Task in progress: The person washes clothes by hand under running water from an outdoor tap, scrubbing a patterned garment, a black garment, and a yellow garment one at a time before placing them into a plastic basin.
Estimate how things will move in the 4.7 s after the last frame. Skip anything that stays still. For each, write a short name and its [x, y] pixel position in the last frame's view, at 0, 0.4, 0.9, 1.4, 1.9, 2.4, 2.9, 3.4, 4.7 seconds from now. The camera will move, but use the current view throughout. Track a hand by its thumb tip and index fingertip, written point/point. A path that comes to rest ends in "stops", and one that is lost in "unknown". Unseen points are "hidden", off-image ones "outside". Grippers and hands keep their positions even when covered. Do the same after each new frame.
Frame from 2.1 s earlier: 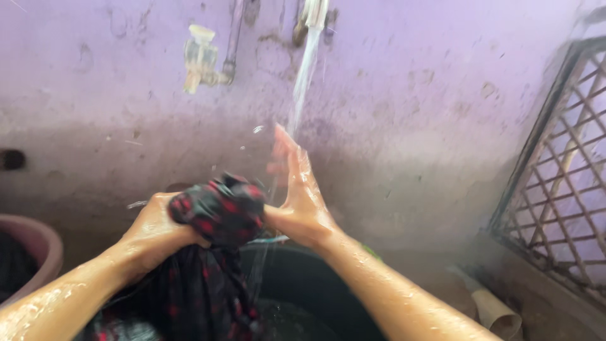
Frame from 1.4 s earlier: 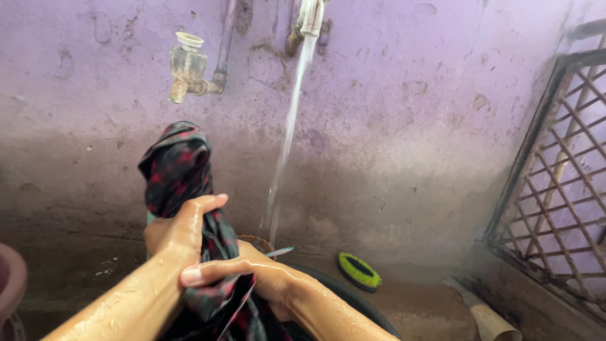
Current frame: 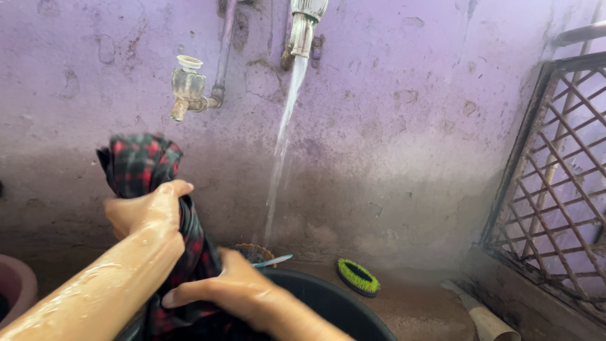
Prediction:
black and red plaid garment: [175, 242] [172, 234] [217, 219] [211, 251] [247, 243] [261, 192] [236, 194] [213, 290] [143, 312]
left hand: [190, 185]/[141, 198] [173, 161]/[192, 173] [216, 160]/[213, 165] [240, 221]/[227, 206] [258, 189]/[217, 162] [245, 258]/[193, 200] [219, 270]/[201, 200] [204, 292]/[242, 263] [185, 257]/[168, 237]
right hand: [171, 301]/[183, 262] [195, 280]/[196, 235] [210, 265]/[209, 228] [170, 291]/[175, 263] [223, 250]/[241, 242] [232, 194]/[253, 201] [214, 165]/[268, 122] outside [182, 281]/[146, 232]

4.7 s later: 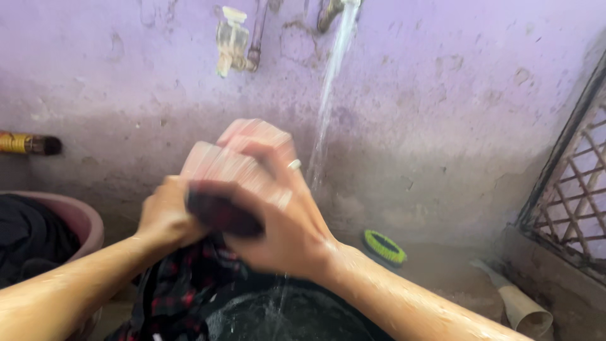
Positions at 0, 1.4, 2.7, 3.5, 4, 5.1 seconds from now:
black and red plaid garment: [194, 260] [198, 186] [258, 210] [204, 167] [171, 197] [227, 182]
left hand: [227, 216]/[211, 198] [158, 126]/[160, 136] [269, 162]/[286, 171] [188, 112]/[211, 127] [153, 133]/[179, 146] [225, 131]/[206, 134]
right hand: [231, 234]/[202, 184] [286, 212]/[229, 251] [297, 165]/[300, 165] [271, 245]/[233, 279] [279, 209]/[275, 214] [287, 202]/[240, 238]

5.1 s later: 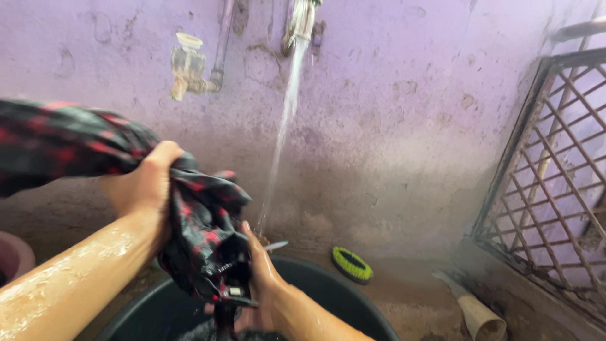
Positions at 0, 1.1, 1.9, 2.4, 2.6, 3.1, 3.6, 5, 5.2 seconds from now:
black and red plaid garment: [185, 204] [137, 221] [206, 306] [82, 273] [64, 208] [97, 186] [113, 259] [197, 261] [182, 243]
left hand: [182, 152]/[162, 154] [153, 169]/[187, 169] [228, 315]/[220, 337] [121, 217]/[125, 236] [108, 206]/[92, 207] [144, 176]/[142, 172] [135, 203]/[150, 216] [60, 210]/[87, 236] [56, 209]/[124, 224]
right hand: [248, 222]/[200, 260] [116, 256]/[181, 137] outside [66, 336]/[105, 246] [185, 227]/[178, 238] [208, 196]/[172, 202] [143, 207]/[157, 209] [206, 231]/[198, 236] [198, 227]/[194, 230]

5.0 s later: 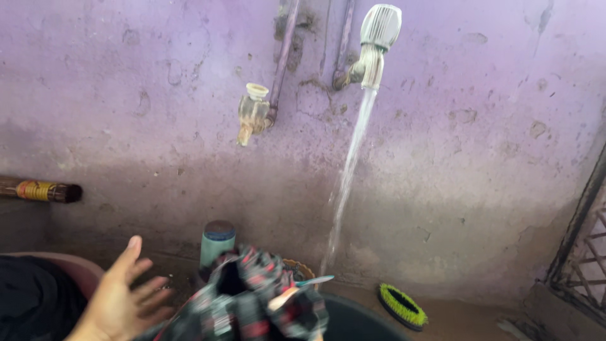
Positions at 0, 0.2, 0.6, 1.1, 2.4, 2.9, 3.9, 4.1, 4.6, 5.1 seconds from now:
black and red plaid garment: [251, 303] [240, 285] [227, 323] outside outside outside [39, 339] outside outside outside
pink plastic basin: [47, 298] [47, 298] [47, 298] [47, 298] [47, 298] [47, 298] [47, 298] [47, 298] outside outside
left hand: [134, 244]/[151, 266] [132, 246]/[184, 257] [196, 215]/[218, 230] [321, 266]/[319, 248] [241, 312]/[241, 310] [182, 300]/[172, 309] outside outside outside outside
right hand: [259, 272]/[252, 276] [257, 272]/[252, 274] outside outside outside outside outside outside outside outside

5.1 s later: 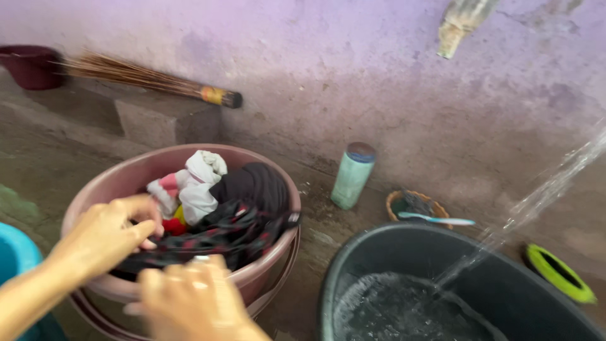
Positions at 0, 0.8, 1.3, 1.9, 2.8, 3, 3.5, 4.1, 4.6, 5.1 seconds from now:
black and red plaid garment: [208, 244] [173, 229] [162, 232] [188, 207] [188, 207] [188, 207] [188, 207] [188, 207] [188, 207] hidden
black garment: [256, 189] [256, 189] [223, 254] [236, 228] [186, 223] [200, 188] [368, 198] [407, 245] [456, 248] [405, 273]
pink plastic basin: [182, 227] [158, 254] stops
left hand: [155, 225]/[159, 223] [162, 208]/[160, 186] [173, 202]/[158, 196] [196, 305]/[202, 289] [158, 137]/[184, 173] [186, 38]/[199, 95] [280, 237]/[282, 194] [444, 194]/[469, 192] [319, 270]/[334, 237] [451, 220]/[443, 186]
right hand: [133, 313]/[168, 293] [227, 269]/[226, 255] [217, 281]/[210, 258] [208, 296]/[219, 288] [180, 264]/[205, 198] [186, 177]/[210, 157] [472, 111]/[429, 138] [516, 236]/[428, 231] [530, 252]/[494, 238] [512, 240]/[441, 255]

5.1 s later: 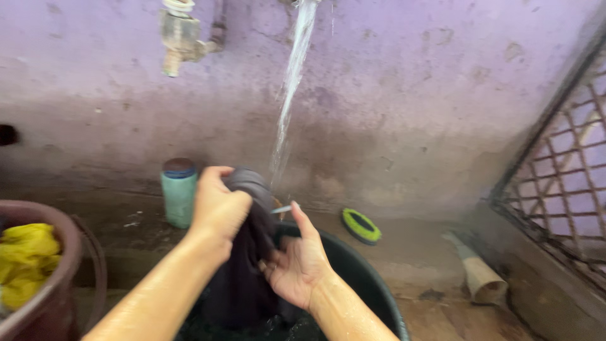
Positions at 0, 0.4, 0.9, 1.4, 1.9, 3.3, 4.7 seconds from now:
black garment: [244, 256] [251, 249] [239, 237] [264, 208] [279, 162] [256, 162] [272, 186]
left hand: [247, 201]/[240, 172] [251, 188]/[255, 172] [231, 160]/[239, 151] [223, 219]/[211, 179] [291, 156]/[258, 159] [264, 108]/[256, 105] [271, 165]/[265, 146]
right hand: [295, 203]/[263, 231] [246, 284]/[271, 222] [276, 321]/[267, 268] [288, 199]/[292, 184] [275, 120]/[268, 132] [240, 210]/[272, 159] [327, 185]/[290, 195]

